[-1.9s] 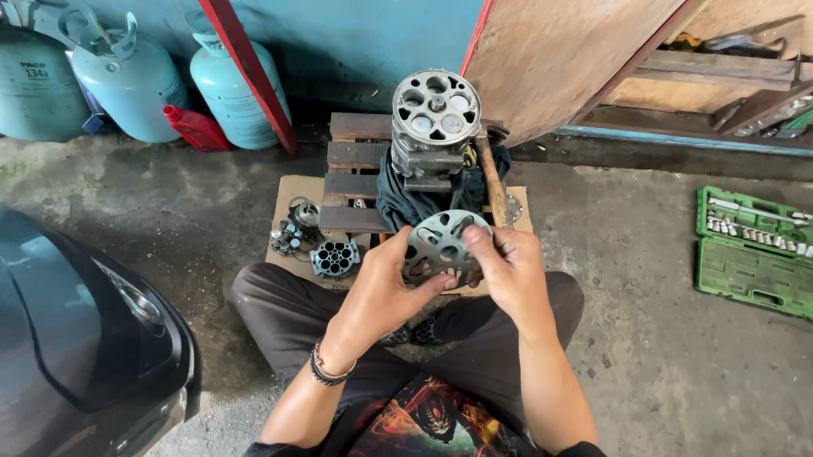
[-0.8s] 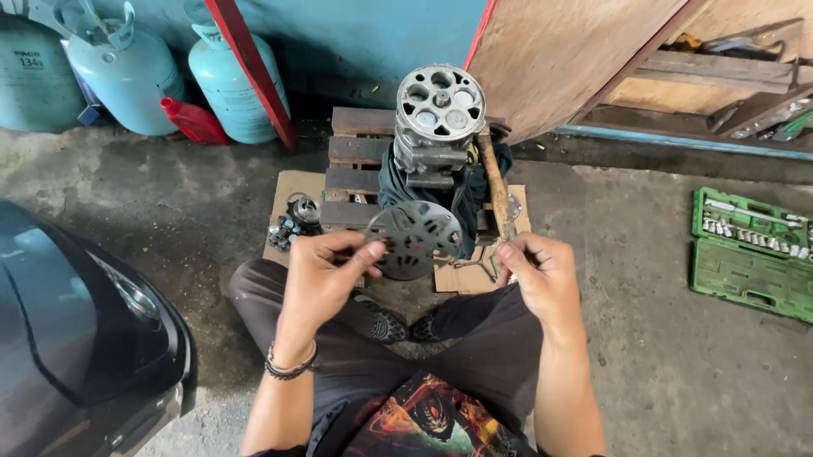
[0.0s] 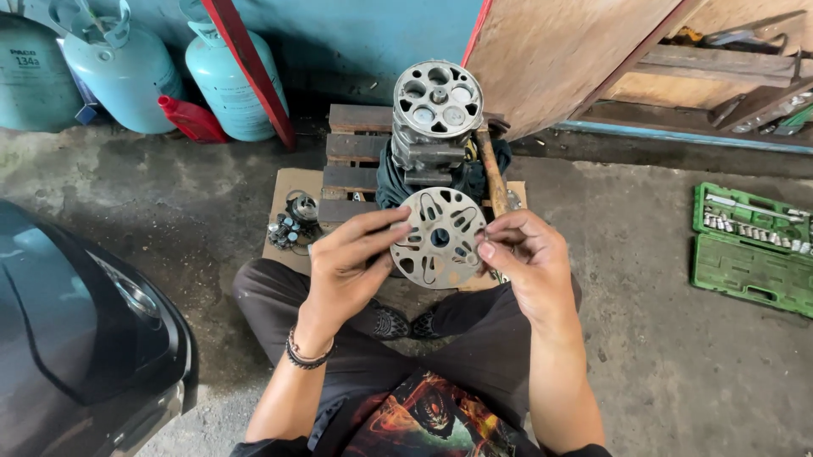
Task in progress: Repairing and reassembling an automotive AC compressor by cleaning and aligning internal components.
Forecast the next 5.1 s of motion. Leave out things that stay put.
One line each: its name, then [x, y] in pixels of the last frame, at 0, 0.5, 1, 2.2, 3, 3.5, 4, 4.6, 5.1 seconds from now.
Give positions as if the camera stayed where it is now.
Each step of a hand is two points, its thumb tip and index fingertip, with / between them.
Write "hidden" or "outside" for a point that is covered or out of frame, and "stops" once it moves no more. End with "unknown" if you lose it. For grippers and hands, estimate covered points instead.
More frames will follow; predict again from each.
round perforated metal valve plate: [438, 237] [443, 225] [444, 230] [446, 231] [444, 103] [438, 89] stops
left hand: [400, 245]/[410, 234] [395, 237]/[397, 211] [400, 231]/[401, 210] [399, 227]/[406, 207] [401, 105]/[406, 80] [399, 88]/[402, 73] [394, 87]/[404, 72] [397, 84]/[400, 72] [393, 82]/[402, 59]
right hand: [484, 245]/[491, 232] [485, 241]/[494, 215] [492, 232]/[489, 235] [488, 232]/[488, 240] [488, 104]/[479, 111] [478, 82]/[474, 94] [478, 84]/[479, 88] [472, 87]/[479, 93] [467, 89]/[473, 91]

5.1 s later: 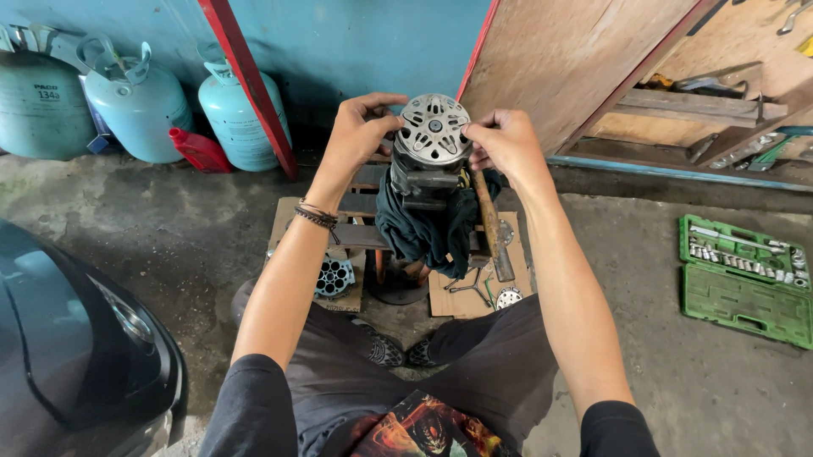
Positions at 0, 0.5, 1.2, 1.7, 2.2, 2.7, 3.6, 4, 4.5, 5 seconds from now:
dark green cloth rag: [428, 234] [428, 234] [428, 234] [441, 228] [454, 168] [425, 152] [430, 148] [434, 153] [460, 198] [459, 204]
left hand: [400, 122]/[407, 102] [413, 138]/[410, 116] [359, 158]/[371, 155] [431, 221]/[371, 149] [448, 201]/[398, 132] [440, 196]/[400, 137] [450, 190]/[398, 116] [452, 183]/[414, 122] [454, 197]/[412, 123] [459, 196]/[415, 128]
right hand: [466, 130]/[471, 131] [464, 137]/[476, 126] [517, 161]/[511, 181] [449, 235]/[456, 235] [446, 165]/[449, 136] [389, 182]/[403, 140] [414, 167]/[408, 156] [412, 178]/[412, 145] [505, 173]/[503, 158] [440, 122]/[421, 116]

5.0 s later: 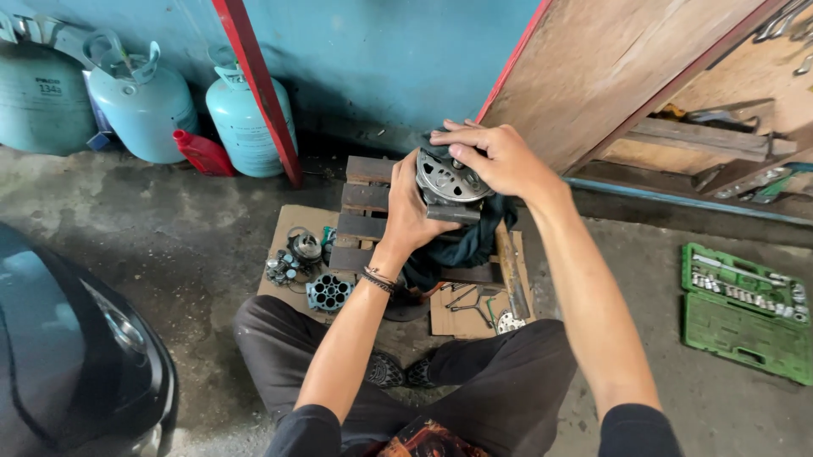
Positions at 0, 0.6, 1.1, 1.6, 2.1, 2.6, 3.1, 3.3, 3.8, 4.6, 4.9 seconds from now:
dark green cloth rag: [473, 235] [467, 239] [478, 232] [475, 241] [478, 228] [453, 255] [459, 241] stops
left hand: [470, 221]/[428, 148] [472, 226]/[435, 149] [473, 223]/[432, 147] [474, 225]/[434, 151] [471, 225]/[432, 151] [471, 227]/[429, 150] [468, 229]/[423, 152] [465, 230]/[409, 152] [422, 314]/[422, 324] [470, 353]/[464, 343] [469, 349]/[462, 339]
right hand: [456, 148]/[437, 139] [460, 163]/[441, 146] [496, 189]/[486, 153] [458, 158]/[444, 135] [506, 170]/[498, 162] [483, 223]/[478, 228] [534, 245]/[551, 213] [590, 249]/[606, 232] [645, 288]/[621, 298] [488, 351]/[489, 355] [491, 320]/[493, 317]

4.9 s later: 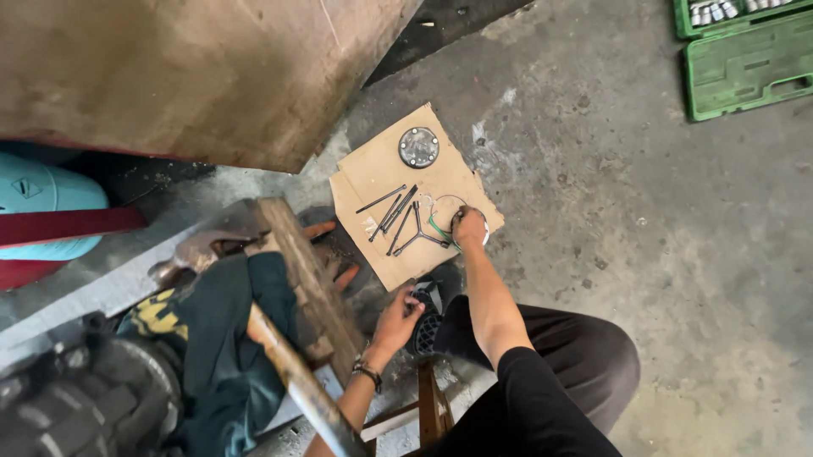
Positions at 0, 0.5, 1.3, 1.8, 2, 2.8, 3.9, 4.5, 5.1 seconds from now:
thin black O-ring seal: [448, 215] [447, 212] [474, 179] outside hidden outside outside hidden hidden
left hand: [421, 306]/[414, 291] [404, 322]/[398, 306] [400, 361]/[394, 340] outside unknown
right hand: [457, 217]/[461, 209] [463, 207]/[464, 203] [492, 171]/[493, 167] [536, 181]/[540, 163] outside outside [39, 343]/[21, 291] outside outside

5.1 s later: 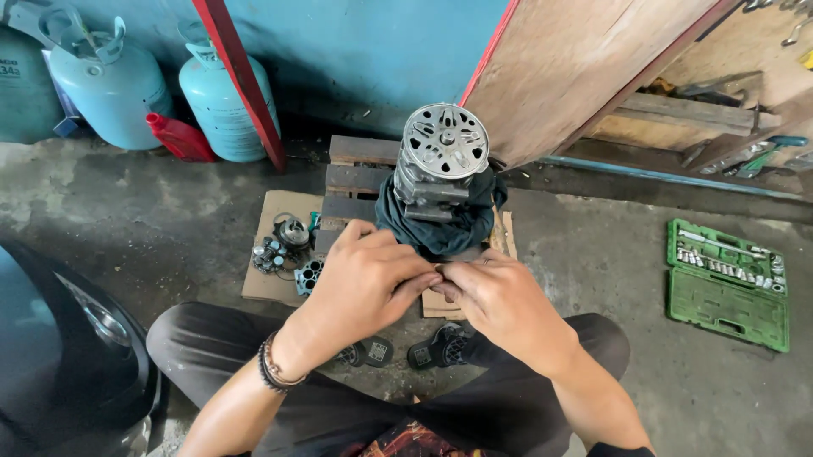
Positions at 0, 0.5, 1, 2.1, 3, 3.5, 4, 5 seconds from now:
thin black O-ring seal: [440, 268] [441, 268] [460, 260] [448, 268] [447, 265] [442, 262] [440, 150] [443, 145]
left hand: [435, 275]/[428, 279] [433, 264]/[431, 265] [416, 260]/[416, 266] [442, 261]/[438, 262] [436, 259]/[427, 261] [437, 260]/[434, 263] [396, 127]/[403, 136] [403, 122]/[409, 122]
right hand: [442, 284]/[445, 284] [459, 276]/[463, 226] [504, 256]/[495, 253] [446, 266]/[436, 258] [475, 257]/[456, 252] [445, 268]/[438, 247] [485, 152]/[481, 141] [484, 133]/[489, 122]

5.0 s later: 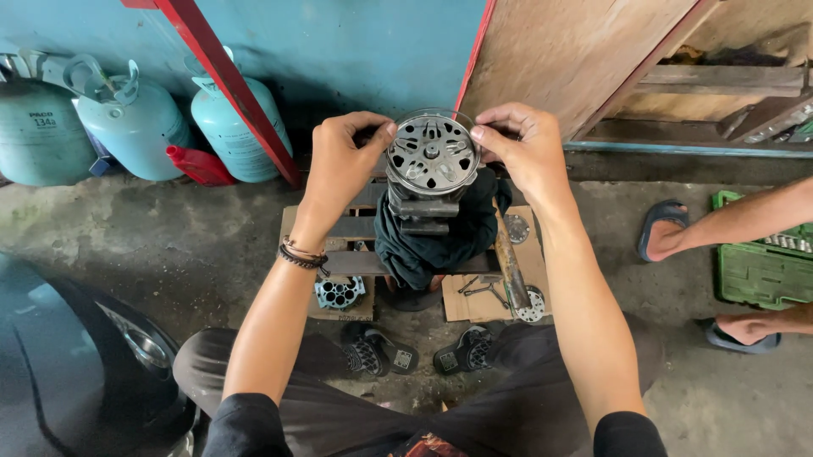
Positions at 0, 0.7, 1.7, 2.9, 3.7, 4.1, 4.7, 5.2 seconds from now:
left hand: [387, 130]/[394, 128] [392, 148]/[393, 130] [413, 184]/[399, 130] [433, 194]/[399, 130] [405, 178]/[398, 128] [390, 161]/[397, 124] [387, 127]/[395, 124] [421, 111]/[404, 114]
right hand: [474, 130]/[479, 118] [480, 148]/[479, 127] [473, 170]/[465, 138] [444, 194]/[463, 133] [462, 180]/[464, 129] [472, 153]/[470, 140] [456, 123]/[469, 133] [436, 112]/[467, 131]

